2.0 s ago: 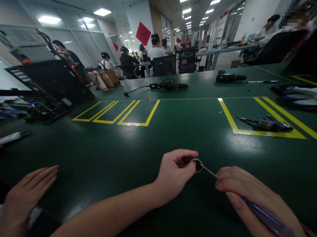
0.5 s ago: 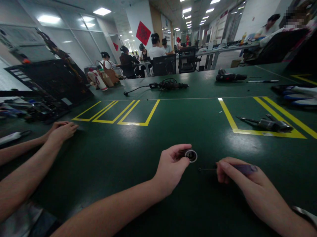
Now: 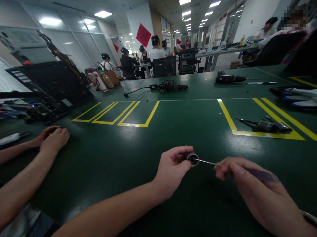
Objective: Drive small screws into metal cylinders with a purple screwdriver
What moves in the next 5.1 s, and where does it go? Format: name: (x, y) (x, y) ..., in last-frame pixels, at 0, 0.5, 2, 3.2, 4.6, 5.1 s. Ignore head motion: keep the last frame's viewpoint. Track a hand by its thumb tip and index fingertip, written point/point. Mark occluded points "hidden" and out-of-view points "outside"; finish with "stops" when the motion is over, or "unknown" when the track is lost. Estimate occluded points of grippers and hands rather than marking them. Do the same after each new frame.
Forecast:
purple screwdriver: (245, 171) (231, 204) (237, 176) (237, 180) (235, 191) (230, 207)
left hand: (194, 163)/(194, 148) (193, 165)/(195, 153) (193, 165)/(197, 152) (192, 166)/(197, 153) (193, 163)/(191, 156) (192, 164)/(192, 160)
right hand: (232, 165)/(222, 172) (220, 199)/(206, 192) (221, 173)/(212, 176) (223, 177)/(214, 181) (219, 188)/(208, 181) (220, 199)/(203, 189)

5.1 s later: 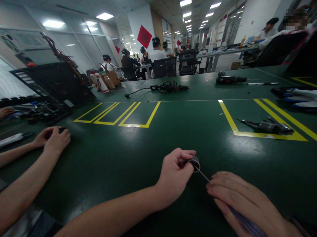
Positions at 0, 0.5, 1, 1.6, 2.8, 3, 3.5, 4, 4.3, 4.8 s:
purple screwdriver: (232, 209) (231, 209) (229, 209) (229, 208) (222, 139) (221, 143) (207, 153) (205, 148) (206, 152) (207, 150)
pronged metal cylinder: (194, 163) (195, 164) (194, 164) (193, 163) (178, 134) (180, 139) stops
left hand: (193, 165)/(193, 161) (193, 165)/(194, 162) (192, 165)/(193, 162) (191, 164)/(192, 162) (195, 140)/(187, 134) (195, 142)/(186, 141) (194, 145)/(186, 141) (193, 142)/(184, 141) stops
right hand: (221, 201)/(204, 191) (221, 200)/(203, 192) (220, 202)/(205, 193) (222, 198)/(206, 193) (215, 129)/(209, 135) (211, 139)/(208, 142) (197, 152)/(193, 155) (198, 146)/(192, 147) (196, 149)/(192, 150) (199, 147)/(194, 149)

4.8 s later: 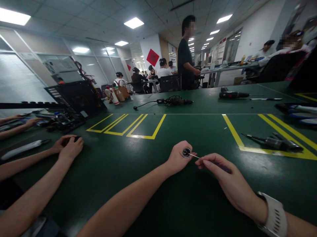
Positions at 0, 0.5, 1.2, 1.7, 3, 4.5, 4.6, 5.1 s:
purple screwdriver: (212, 163) (212, 163) (215, 166) (217, 169) (213, 164) (213, 164) (214, 166) (216, 170)
right hand: (204, 159)/(200, 162) (205, 159)/(200, 162) (206, 163)/(205, 170) (207, 164)/(205, 170) (206, 158)/(203, 164) (208, 159)/(204, 162) (206, 162)/(202, 164) (207, 166)/(206, 174)

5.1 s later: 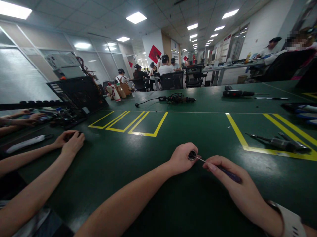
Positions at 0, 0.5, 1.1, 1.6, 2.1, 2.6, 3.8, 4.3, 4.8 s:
purple screwdriver: (220, 169) (221, 169) (221, 163) (221, 165) (217, 172) (219, 162) (235, 166) (236, 164) (233, 163)
pronged metal cylinder: (192, 155) (192, 157) (193, 158) (193, 158) (194, 159) (192, 156) (200, 173) (199, 166) (195, 161)
left hand: (200, 158)/(196, 157) (200, 159)/(197, 158) (200, 159)/(198, 160) (199, 160)/(197, 160) (200, 161)/(198, 161) (200, 159)/(196, 158) (213, 186)/(201, 173) (214, 189)/(204, 171) (202, 165)/(199, 162)
right hand: (211, 165)/(209, 173) (210, 166)/(209, 172) (213, 157)/(209, 163) (211, 159)/(207, 165) (208, 169)/(206, 175) (213, 156)/(211, 163) (217, 155)/(223, 170) (218, 152)/(228, 168) (218, 150)/(225, 166)

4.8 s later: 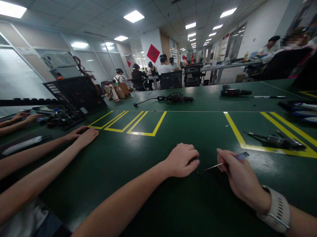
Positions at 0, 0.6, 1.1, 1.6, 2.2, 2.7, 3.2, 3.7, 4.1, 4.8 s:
purple screwdriver: (230, 161) (233, 157) (215, 158) (202, 163) (200, 172) (277, 176) (301, 167) (264, 137) (224, 149) (223, 160)
pronged metal cylinder: (193, 160) (196, 163) (193, 158) (186, 162) (189, 163) (251, 164) (276, 161) (286, 164) stops
pronged metal cylinder: (271, 140) (271, 140) (271, 140) (271, 140) (271, 140) (271, 140) (271, 140) (263, 139) (221, 145) (202, 174)
left hand: (200, 163)/(197, 161) (199, 167)/(201, 166) (198, 154)/(201, 155) (184, 141)/(191, 141) (171, 132)/(177, 134) (178, 135)/(182, 139) (180, 135)/(185, 140) (182, 136)/(185, 141) (187, 140)/(189, 145) (206, 163)/(204, 167)
right hand: (215, 148)/(222, 164) (220, 145)/(225, 158) (203, 155)/(202, 155) (191, 166)/(188, 161) (203, 176)/(196, 182) (268, 177)/(257, 173) (284, 162)/(283, 152) (263, 139)/(262, 140) (224, 153)/(222, 151) (214, 160)/(212, 163)

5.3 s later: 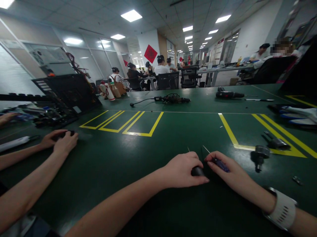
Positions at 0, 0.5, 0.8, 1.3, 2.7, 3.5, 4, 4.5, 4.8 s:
purple screwdriver: (217, 161) (217, 161) (220, 159) (228, 151) (226, 177) (223, 182) (220, 186) (221, 187) (222, 187)
pronged metal cylinder: (197, 171) (200, 163) (192, 155) (192, 151) (191, 150) (195, 154) stops
left hand: (209, 183)/(204, 173) (205, 180)/(205, 176) (197, 160)/(194, 152) (191, 148)/(192, 145) (190, 147)/(193, 142) (197, 159)/(197, 149) (196, 159)/(196, 151) stops
right hand: (210, 163)/(207, 164) (210, 163)/(207, 164) (214, 160)/(209, 160) (231, 155)/(221, 150) (209, 169)/(215, 186) (211, 179)/(203, 176) (211, 183)/(200, 178) (211, 183)/(199, 177) (213, 184)/(205, 183)

